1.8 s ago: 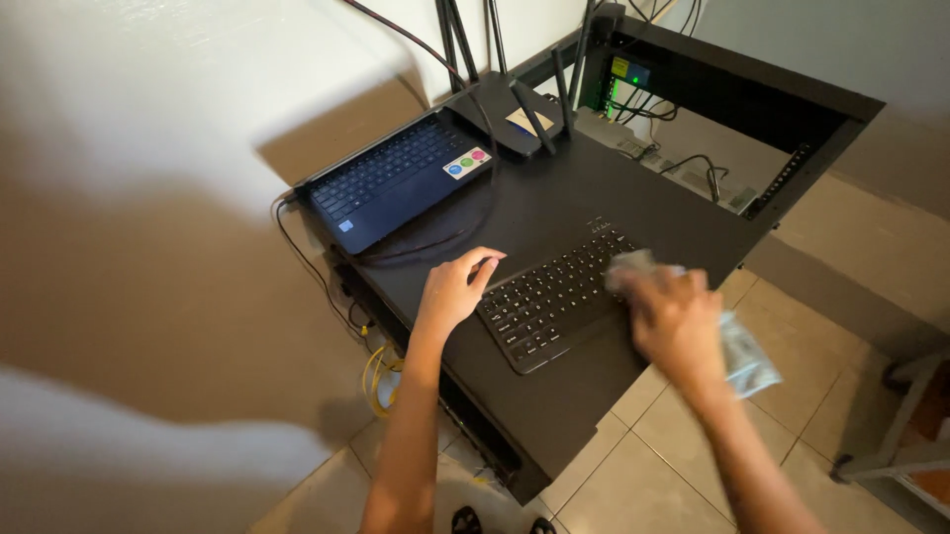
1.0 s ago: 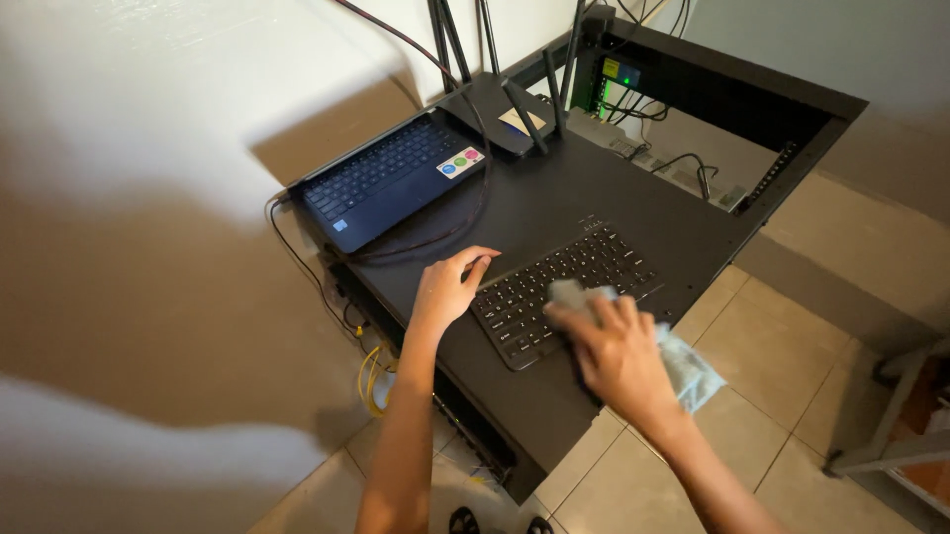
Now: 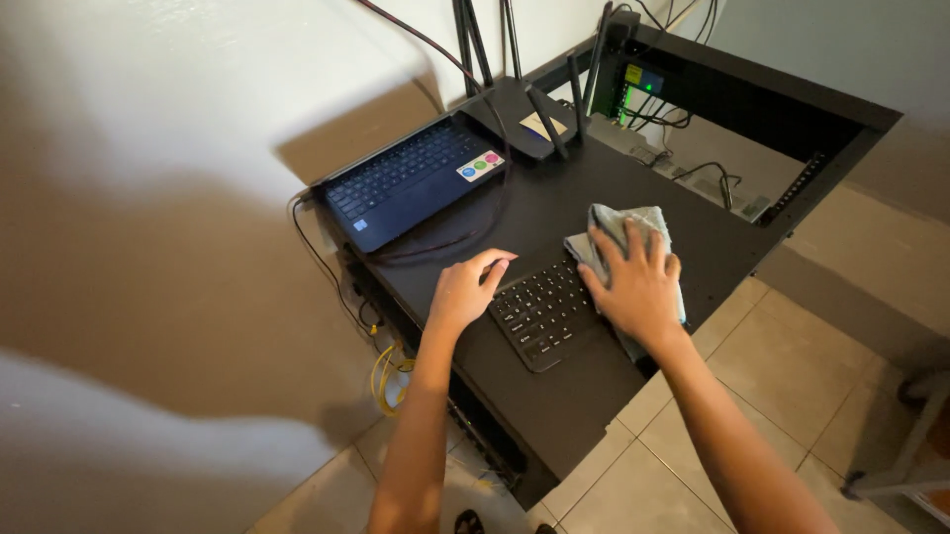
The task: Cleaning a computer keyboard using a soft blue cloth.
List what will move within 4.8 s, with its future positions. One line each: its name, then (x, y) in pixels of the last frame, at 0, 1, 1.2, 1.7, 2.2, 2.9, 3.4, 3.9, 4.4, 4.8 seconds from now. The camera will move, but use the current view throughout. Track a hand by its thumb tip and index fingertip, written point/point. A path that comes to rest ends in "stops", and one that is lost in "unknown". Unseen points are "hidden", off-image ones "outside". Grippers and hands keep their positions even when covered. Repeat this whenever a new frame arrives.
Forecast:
light blue cloth: (626, 260) (540, 303) (626, 259) (565, 283) (532, 272) (535, 311) (605, 281) (657, 264) (595, 293) (567, 302)
left hand: (506, 263)/(511, 256) (501, 263)/(502, 266) (500, 263)/(502, 266) (499, 261)/(503, 265) (491, 275)/(494, 265) (500, 267)/(501, 264) stops
right hand: (577, 274)/(588, 230) (532, 343)/(513, 304) (601, 294)/(588, 260) (563, 324)/(541, 290) (511, 309)/(508, 267) (528, 358)/(512, 316) (580, 322)/(581, 277) (631, 296)/(635, 260) (585, 341)/(573, 300) (555, 340)/(549, 296)

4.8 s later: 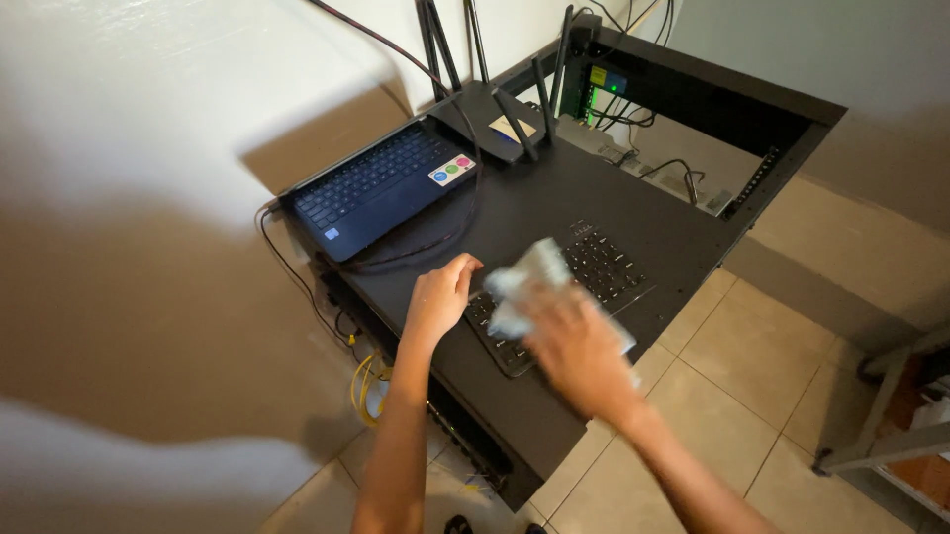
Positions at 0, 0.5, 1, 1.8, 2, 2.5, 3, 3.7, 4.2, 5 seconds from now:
light blue cloth: (542, 300) (595, 248) (570, 227) (585, 234) (502, 280) (558, 257) (604, 249) (589, 241) (581, 258) (616, 244)
right hand: (532, 338)/(523, 295) (566, 281)/(567, 245) (547, 262)/(545, 228) (561, 264)/(571, 227) (495, 318)/(493, 274) (542, 286)/(554, 256) (578, 282)/(584, 245) (571, 277)/(572, 243) (572, 301)/(561, 263) (597, 278)/(595, 247)

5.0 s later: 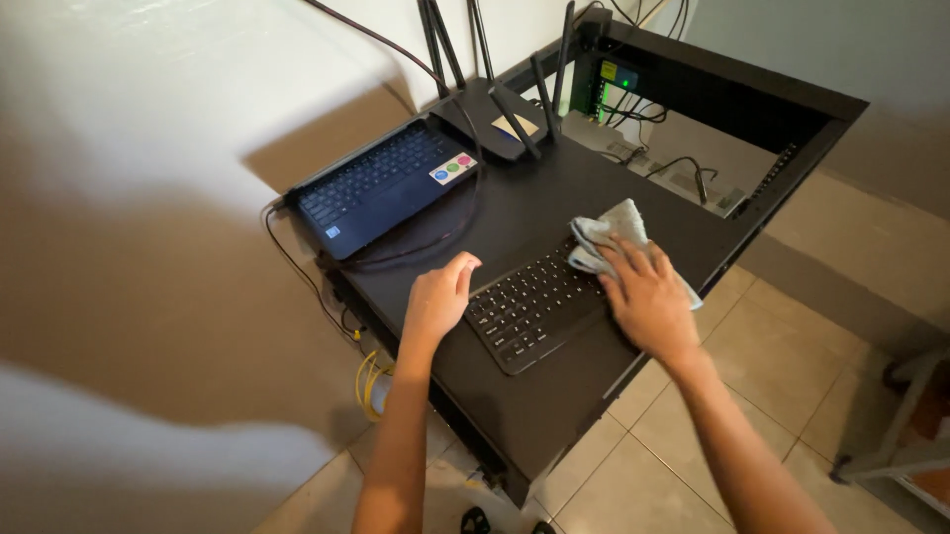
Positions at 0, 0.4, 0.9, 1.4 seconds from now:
light blue cloth: (622, 249) (534, 311) (508, 297) (576, 258)
right hand: (602, 284)/(601, 252) (539, 354)/(520, 321) (510, 334)/(497, 292) (566, 298)/(568, 267)

